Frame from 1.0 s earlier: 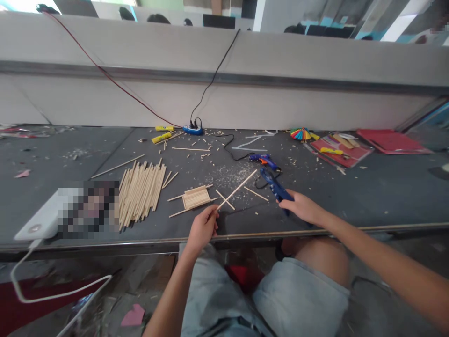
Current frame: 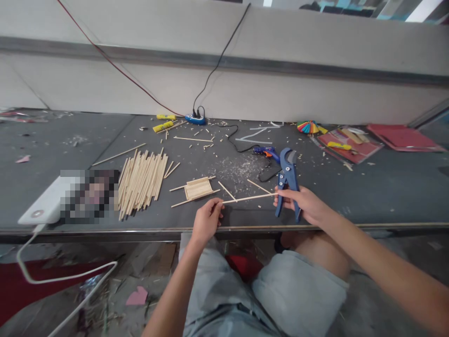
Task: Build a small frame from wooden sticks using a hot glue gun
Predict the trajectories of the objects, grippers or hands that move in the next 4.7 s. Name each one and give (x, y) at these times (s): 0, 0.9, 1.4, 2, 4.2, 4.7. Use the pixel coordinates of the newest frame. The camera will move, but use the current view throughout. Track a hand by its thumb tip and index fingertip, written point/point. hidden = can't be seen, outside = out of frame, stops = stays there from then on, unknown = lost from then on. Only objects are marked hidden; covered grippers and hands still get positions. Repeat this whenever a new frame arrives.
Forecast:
blue pipe cutter: (288, 178) (304, 179) (303, 179) (301, 184) (324, 190) (324, 188)
longer wooden stick: (248, 198) (249, 196) (248, 197) (248, 198) (266, 195) (263, 193)
left hand: (223, 204)/(224, 203) (214, 199)/(209, 192) (214, 199)/(208, 193) (216, 200)/(213, 195) unknown
right hand: (277, 191)/(277, 190) (288, 194)/(284, 190) (288, 196)/(285, 189) (287, 194)/(284, 193) (308, 199)/(304, 197) (309, 198)/(304, 195)

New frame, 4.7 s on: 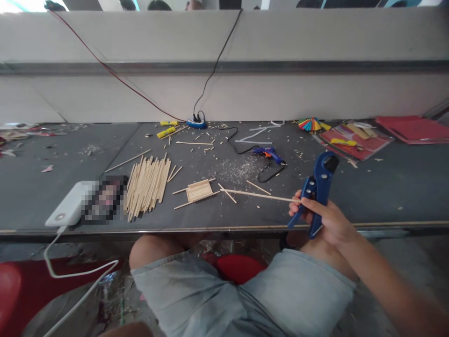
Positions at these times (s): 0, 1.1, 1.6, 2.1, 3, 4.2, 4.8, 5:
blue pipe cutter: (317, 189) (320, 197) (310, 197) (297, 199) (286, 199) (269, 186) (276, 181) (275, 183)
longer wooden stick: (258, 195) (260, 201) (255, 202) (247, 202) (236, 186) (243, 186) (240, 178) (239, 180)
right hand: (302, 199)/(298, 195) (305, 206)/(302, 204) (294, 207)/(290, 204) (282, 207)/(280, 205) (274, 211)/(270, 209) (268, 195)/(269, 195) (272, 189)/(276, 194) (272, 191)/(274, 195)

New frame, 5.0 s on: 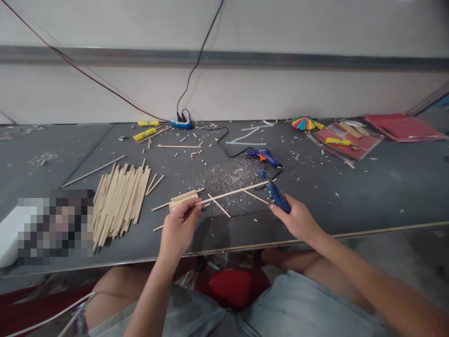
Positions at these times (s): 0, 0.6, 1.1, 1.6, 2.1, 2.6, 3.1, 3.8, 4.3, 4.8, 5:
blue pipe cutter: (275, 193) (277, 194) (269, 198) (268, 199) (260, 190) (220, 185) (219, 172) (300, 182) (306, 181) (314, 188) (314, 188)
longer wooden stick: (234, 192) (235, 191) (245, 192) (248, 192) (240, 186) (206, 179) (189, 186) (210, 199) (215, 214) (216, 223) (218, 224)
left hand: (202, 206)/(203, 203) (199, 205)/(200, 201) (207, 210)/(207, 205) (213, 210)/(214, 206) (213, 207)/(214, 204) (188, 204)/(194, 204) (176, 199)/(185, 206) (211, 216)/(217, 218) (224, 228)/(208, 199) (225, 236)/(203, 203) (225, 238)/(206, 202)
right hand: (272, 204)/(275, 207) (273, 206)/(274, 208) (265, 213)/(266, 213) (264, 215)/(265, 215) (260, 204)/(264, 209) (224, 198)/(233, 205) (222, 182)/(236, 191) (297, 189)/(305, 188) (303, 186)/(312, 176) (259, 190)/(258, 187) (237, 203)/(237, 201)

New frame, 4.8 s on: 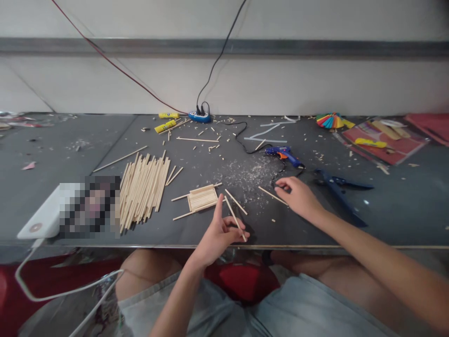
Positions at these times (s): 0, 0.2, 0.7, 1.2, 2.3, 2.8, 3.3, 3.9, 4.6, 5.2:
longer wooden stick: (235, 218) (237, 219) (236, 218) (237, 219) (241, 224) (241, 216) (241, 213) (265, 252) (305, 266) (356, 322)
short wooden stick: (236, 202) (236, 202) (231, 196) (244, 218) (241, 216) (238, 209) (245, 209) (261, 242) (295, 276) (338, 327)
left hand: (245, 232)/(221, 196) (245, 233)/(224, 196) (244, 232)/(226, 196) (246, 231)/(226, 196) (247, 235)/(235, 201) (248, 229)/(241, 211) (242, 214)/(240, 215) (272, 246)/(268, 234) outside/(300, 310) outside
right hand: (279, 188)/(277, 185) (255, 200)/(254, 198) (236, 201)/(232, 197) (237, 209)/(233, 210) (240, 216)/(239, 216) (238, 207)/(237, 210) (259, 211)/(261, 213) (267, 272)/(262, 273) (297, 293)/(277, 284) outside/(315, 305)

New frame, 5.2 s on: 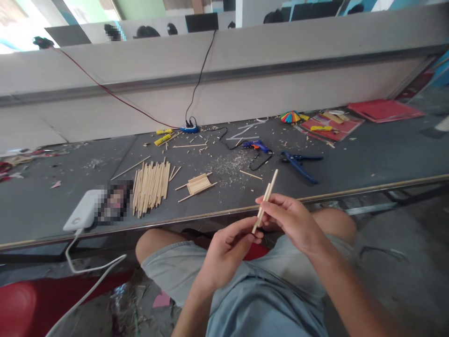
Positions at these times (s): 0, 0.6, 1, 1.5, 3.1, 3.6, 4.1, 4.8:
longer wooden stick: (267, 199) (266, 202) (264, 202) (261, 203) (258, 214) (258, 213) (254, 195) (239, 171)
short wooden stick: (262, 206) (262, 208) (259, 206) (257, 208) (254, 218) (254, 217) (251, 199) (237, 174)
left hand: (256, 237)/(261, 220) (256, 238)/(261, 224) (253, 238)/(259, 223) (250, 234)/(254, 229) unknown
right hand: (260, 203)/(255, 204) (260, 210)/(253, 209) (256, 213)/(250, 210) (252, 216)/(248, 218) (253, 216)/(250, 219) (253, 214)/(250, 218) (251, 195)/(248, 199) (236, 172)/(233, 176)

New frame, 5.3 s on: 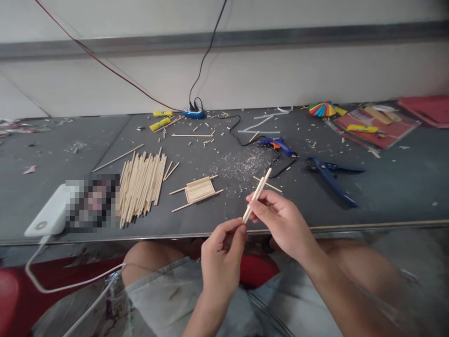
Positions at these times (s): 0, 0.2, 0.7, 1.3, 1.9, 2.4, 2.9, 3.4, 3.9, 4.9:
longer wooden stick: (258, 195) (257, 197) (256, 198) (257, 200) (258, 204) (258, 204) (264, 203) (265, 201) (260, 198) (253, 192)
short wooden stick: (253, 198) (252, 201) (251, 202) (253, 204) (253, 208) (254, 208) (259, 207) (261, 205) (257, 201) (250, 196)
left hand: (246, 228)/(245, 222) (245, 228)/(242, 223) (242, 229)/(243, 226) (242, 237)/(251, 220) (243, 238)/(250, 225) (243, 243)/(254, 226) (250, 239)/(260, 227) (256, 233)/(265, 230) (256, 223)/(259, 243) (253, 216)/(257, 232)
right hand: (251, 201)/(246, 202) (247, 207)/(242, 205) (244, 213)/(240, 218) (248, 213)/(247, 222) (249, 217)/(248, 224) (250, 217)/(247, 222) (255, 216)/(252, 222) (257, 213)/(256, 221) (253, 212)/(254, 222) (247, 206)/(252, 214)

